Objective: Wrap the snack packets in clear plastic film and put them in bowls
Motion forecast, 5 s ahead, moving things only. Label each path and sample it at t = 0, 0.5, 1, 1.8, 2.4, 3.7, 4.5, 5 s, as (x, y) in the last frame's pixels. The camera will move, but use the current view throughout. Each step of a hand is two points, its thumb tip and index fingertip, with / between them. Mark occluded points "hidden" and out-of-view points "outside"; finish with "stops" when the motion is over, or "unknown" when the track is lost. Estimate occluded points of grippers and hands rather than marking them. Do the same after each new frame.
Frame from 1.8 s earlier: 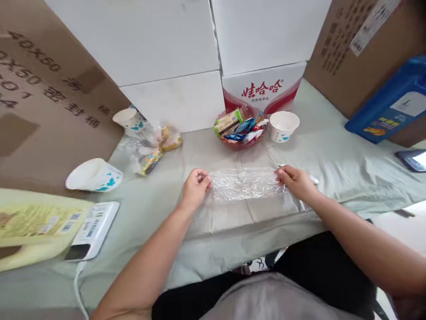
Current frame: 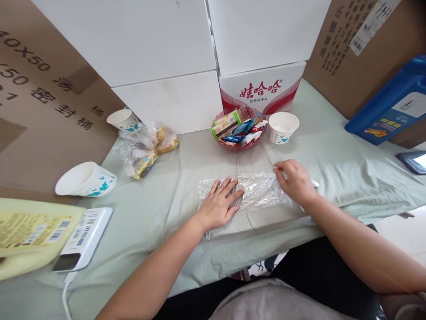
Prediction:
clear plastic film sheet: (244, 190) (238, 191) (234, 185) (235, 190) (235, 193) (249, 192) (244, 204) (242, 203)
left hand: (235, 207)/(243, 192) (222, 206)/(220, 184) (197, 205)/(201, 207) (198, 190)/(199, 186) (239, 215)/(237, 195) (249, 218)/(254, 204) (243, 215)/(249, 209) (226, 206)/(236, 204)
right hand: (274, 170)/(270, 167) (264, 212)/(257, 184) (270, 203)/(266, 198) (268, 181)/(268, 177) (271, 221)/(260, 196) (249, 178)/(248, 170) (252, 222)/(251, 224) (241, 193)/(241, 193)

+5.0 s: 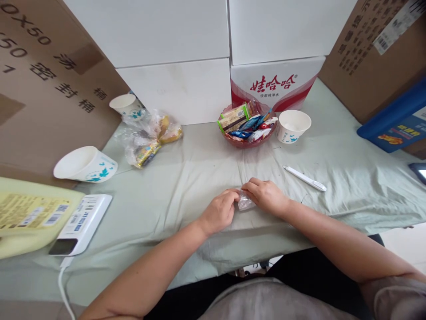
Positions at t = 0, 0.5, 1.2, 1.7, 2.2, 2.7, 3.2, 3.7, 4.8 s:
clear plastic film sheet: (245, 201) (248, 194) (289, 115) (296, 125) stops
clear plastic film sheet: (141, 151) (141, 151) (141, 151) (141, 151) (143, 143) (146, 152) (154, 162) (255, 192) (246, 192)
long yellow snack packet: (146, 154) (146, 154) (146, 154) (146, 154) (150, 146) (151, 153) (158, 163) (259, 193) (249, 195)
white utility knife: (306, 179) (306, 179) (306, 179) (306, 179) (306, 179) (306, 179) (306, 179) (296, 179) (303, 182)
left hand: (229, 203)/(240, 202) (236, 204)/(247, 201) (233, 197)/(236, 195) (211, 177)/(211, 167) (150, 151)/(149, 149) (152, 160)/(150, 152) (155, 175)/(160, 165) (242, 200)/(250, 194) (220, 204)/(227, 203)
right hand: (245, 191)/(245, 191) (251, 182)/(250, 183) (294, 118)/(291, 118) (294, 181)/(292, 174) (290, 183)/(288, 176) (291, 185)/(289, 176) (292, 186)/(288, 177) (300, 182)/(290, 175) (263, 211)/(265, 191)

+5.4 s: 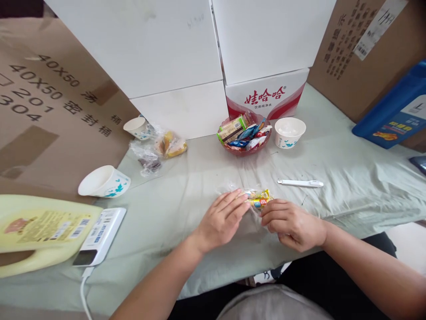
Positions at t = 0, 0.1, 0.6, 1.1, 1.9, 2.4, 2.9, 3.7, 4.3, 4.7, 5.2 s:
clear plastic film sheet: (253, 201) (254, 201) (245, 214) (239, 214) (245, 208) (244, 208) (247, 212) (232, 197) (241, 197) (242, 194) (246, 191)
long yellow snack packet: (257, 199) (257, 203) (252, 203) (238, 201) (242, 177) (236, 129) (248, 127) stops
left hand: (238, 214)/(250, 207) (243, 218)/(256, 213) (244, 230)/(248, 229) (233, 220)/(233, 198) (232, 226)/(229, 205) (233, 225)/(229, 204) (236, 226)/(233, 202) (222, 224)/(225, 212) (215, 196)/(211, 193) (210, 194)/(210, 187) (212, 193)/(211, 188)
right hand: (279, 233)/(272, 239) (277, 241)/(273, 245) (264, 213)/(259, 194) (242, 209)/(235, 195) (253, 181)/(240, 175) (238, 124)/(236, 119) (261, 217)/(254, 187) (273, 242)/(255, 220) (274, 186)/(272, 183) (274, 180)/(273, 174) (279, 172)/(279, 168)

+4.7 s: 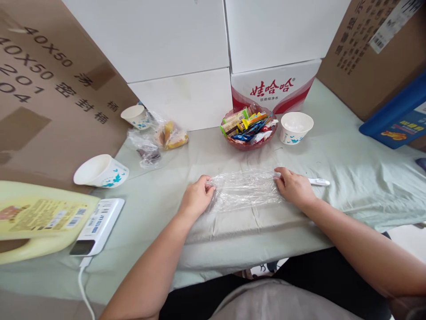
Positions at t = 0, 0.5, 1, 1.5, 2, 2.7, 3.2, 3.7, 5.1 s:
clear plastic film sheet: (245, 189) (250, 186) (241, 190) (247, 190) (246, 187) (246, 189) (243, 192) (265, 221) (248, 201)
left hand: (211, 188)/(211, 181) (213, 187)/(212, 182) (214, 181)/(216, 177) (223, 210)/(225, 189) (213, 208)/(213, 212) (215, 188)/(216, 189) (251, 215)/(253, 198) (260, 230)/(262, 230) (248, 201)/(255, 192)
right hand: (277, 177)/(276, 171) (284, 168)/(283, 164) (260, 195)/(257, 175) (275, 189)/(270, 176) (283, 198)/(282, 201) (275, 179)/(278, 181) (276, 185)/(276, 188) (274, 202)/(260, 207) (255, 221)/(247, 210)

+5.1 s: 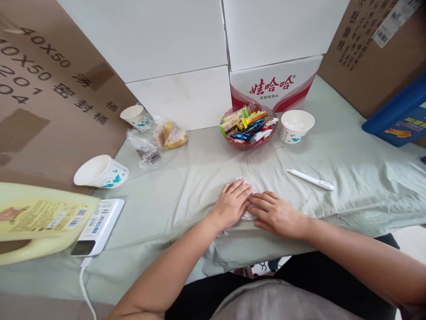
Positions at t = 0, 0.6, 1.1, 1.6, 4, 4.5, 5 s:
clear plastic film sheet: (248, 201) (246, 191) (244, 188) (247, 179) hidden hidden hidden
clear plastic film sheet: (175, 136) (175, 136) (175, 136) (175, 136) (177, 147) (213, 168) (231, 188)
small yellow cake packet: (176, 140) (176, 140) (176, 140) (176, 140) (181, 148) (218, 167) (240, 188)
orange snack packet in clear film: (164, 132) (164, 132) (164, 132) (164, 132) (142, 147) (149, 152) (149, 152)
left hand: (248, 201)/(254, 191) (240, 197)/(249, 180) (237, 196)/(245, 186) (235, 197)/(241, 192) (173, 155)/(177, 140) (214, 167)/(218, 160) (227, 189)/(217, 178)
right hand: (255, 222)/(246, 210) (251, 198)/(251, 201) (246, 177)/(249, 175) (253, 181)/(249, 184) (281, 130)/(283, 131) (290, 124)/(288, 123) (259, 203)/(248, 198)

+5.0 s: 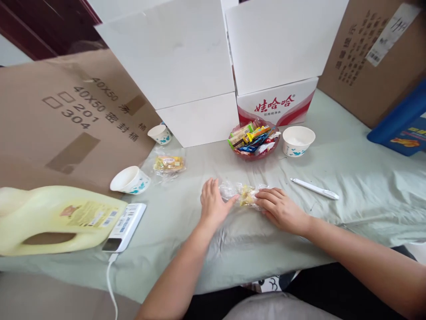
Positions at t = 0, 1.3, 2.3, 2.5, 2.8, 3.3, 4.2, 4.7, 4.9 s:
clear plastic film sheet: (238, 196) (264, 198) (253, 187) (247, 197) (253, 195) (255, 195) (265, 195) (246, 193) (247, 194)
small yellow cake packet: (246, 196) (263, 201) (252, 190) (253, 190) (253, 190) (256, 191) (254, 125) (258, 124) (258, 124)
white utility knife: (315, 188) (305, 189) (311, 183) stops
left hand: (235, 196)/(226, 186) (263, 217)/(254, 193) (236, 197)/(237, 187) (255, 231)/(254, 234) (244, 208)/(250, 203) (252, 217)/(254, 188) (250, 226)/(251, 199) (244, 224)/(241, 216) (240, 243)/(240, 227)
right hand: (264, 210)/(254, 205) (302, 187)/(295, 187) (274, 200)/(268, 182) (271, 214)/(271, 211) (273, 207)/(276, 210) (265, 209)/(260, 186) (261, 132)/(253, 128) (280, 226)/(270, 206) (283, 217)/(281, 213)

